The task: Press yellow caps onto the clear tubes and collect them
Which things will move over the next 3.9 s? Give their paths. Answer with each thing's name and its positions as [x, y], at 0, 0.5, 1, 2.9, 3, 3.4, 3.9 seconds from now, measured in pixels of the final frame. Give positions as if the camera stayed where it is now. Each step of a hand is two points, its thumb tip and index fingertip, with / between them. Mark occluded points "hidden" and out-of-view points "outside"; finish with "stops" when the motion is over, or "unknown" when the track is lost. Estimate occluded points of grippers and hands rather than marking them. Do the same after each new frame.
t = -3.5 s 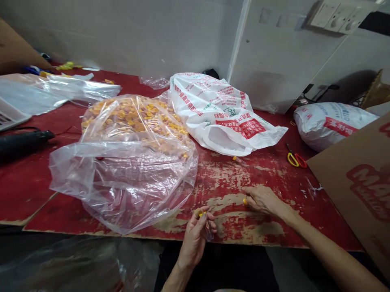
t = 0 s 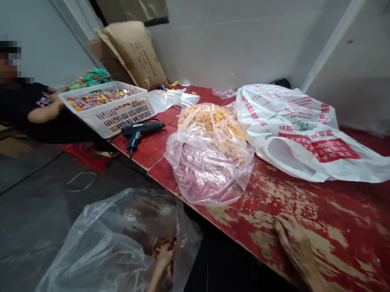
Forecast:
yellow cap with pink insert: hidden hidden hidden [263, 178] [264, 177] [268, 179] [279, 221]
clear plastic tube: hidden hidden hidden hidden hidden [297, 178] [290, 237]
right hand: [278, 223]/[274, 218] [277, 221]/[270, 215] [276, 219]/[267, 214] unknown

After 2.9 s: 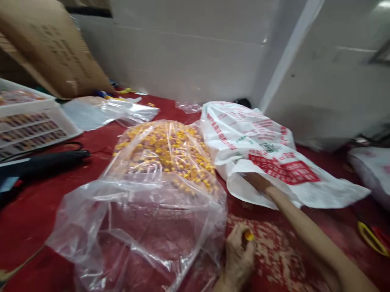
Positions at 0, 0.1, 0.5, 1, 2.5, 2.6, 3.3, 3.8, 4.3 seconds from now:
yellow cap with pink insert: [249, 236] [248, 234] [248, 236] outside outside outside outside outside outside
clear plastic tube: hidden hidden [292, 237] outside outside outside outside outside outside
left hand: [252, 243]/[255, 238] [252, 241]/[255, 234] [260, 254]/[253, 242] outside outside outside outside outside outside

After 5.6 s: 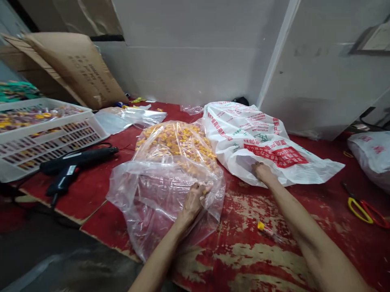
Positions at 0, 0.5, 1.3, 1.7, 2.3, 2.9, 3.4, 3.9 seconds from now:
yellow cap with pink insert: hidden [210, 220] [253, 256] [251, 257] [247, 256] [246, 258] [248, 260] [248, 263]
clear plastic tube: hidden [261, 198] [273, 261] [265, 259] [259, 259] [259, 260] [261, 262] [261, 267]
right hand: [253, 170]/[253, 169] [261, 202]/[257, 195] [272, 269]/[271, 255] [264, 266]/[263, 256] [267, 260]/[264, 264] [269, 261]/[265, 264] [270, 260]/[272, 273] [270, 262]/[269, 273]

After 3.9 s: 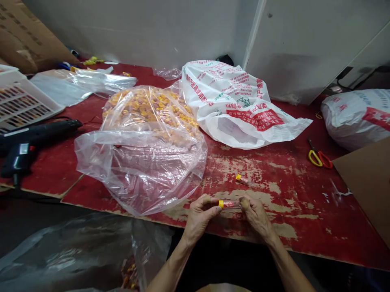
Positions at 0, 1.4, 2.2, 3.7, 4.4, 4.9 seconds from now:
yellow cap with pink insert: [224, 204] [228, 180] stops
clear plastic tube: [232, 204] [235, 184] stops
yellow cap with pink insert: hidden hidden [162, 165] [215, 193] [217, 197] [210, 198]
clear plastic tube: hidden hidden [211, 138] [224, 192] [226, 197] [220, 198]
left hand: [221, 207]/[219, 203] [185, 141]/[185, 140] [172, 173]/[170, 175] [216, 199]/[213, 193] [217, 201]/[214, 196] [217, 202]/[215, 197]
right hand: [239, 199]/[239, 207] [239, 150]/[236, 151] [227, 146]/[228, 142] [232, 195]/[232, 199] stops

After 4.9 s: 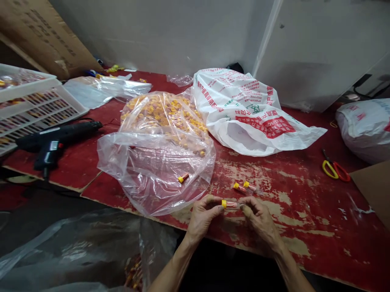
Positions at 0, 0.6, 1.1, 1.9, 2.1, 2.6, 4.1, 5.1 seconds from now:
yellow cap with pink insert: [227, 204] [249, 174] [253, 159] stops
clear plastic tube: [235, 204] [260, 175] [258, 162] stops
yellow cap with pink insert: [183, 178] [183, 178] [181, 176] [206, 192] [218, 195] [229, 205] [224, 203] [226, 206]
clear plastic tube: hidden hidden hidden [260, 150] [246, 183] [240, 204] [233, 204] [235, 206]
left hand: [226, 208]/[224, 203] [178, 179]/[178, 179] [183, 179]/[181, 176] [206, 196]/[202, 191] [215, 199]/[212, 193] [228, 210]/[226, 203] [221, 207]/[220, 202] [222, 208]/[223, 203]
right hand: [242, 205]/[240, 206] [262, 173]/[260, 178] [241, 140]/[240, 141] [251, 150]/[255, 143] [249, 181]/[251, 172] [244, 208]/[243, 199] [242, 206]/[237, 199] [244, 205]/[242, 211]

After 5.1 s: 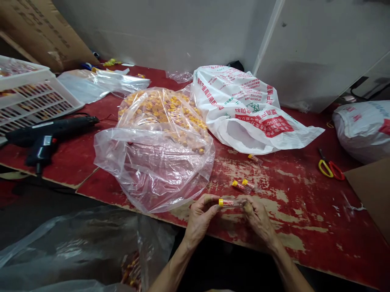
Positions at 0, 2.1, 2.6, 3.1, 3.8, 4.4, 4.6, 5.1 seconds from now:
yellow cap with pink insert: [224, 203] [245, 170] stops
clear plastic tube: [233, 203] [250, 173] stops
yellow cap with pink insert: hidden hidden [188, 171] [189, 174] [225, 201] [223, 202] stops
clear plastic tube: hidden hidden hidden [240, 156] [235, 202] [231, 202] stops
right hand: [242, 202]/[240, 208] [234, 133]/[235, 133] unknown

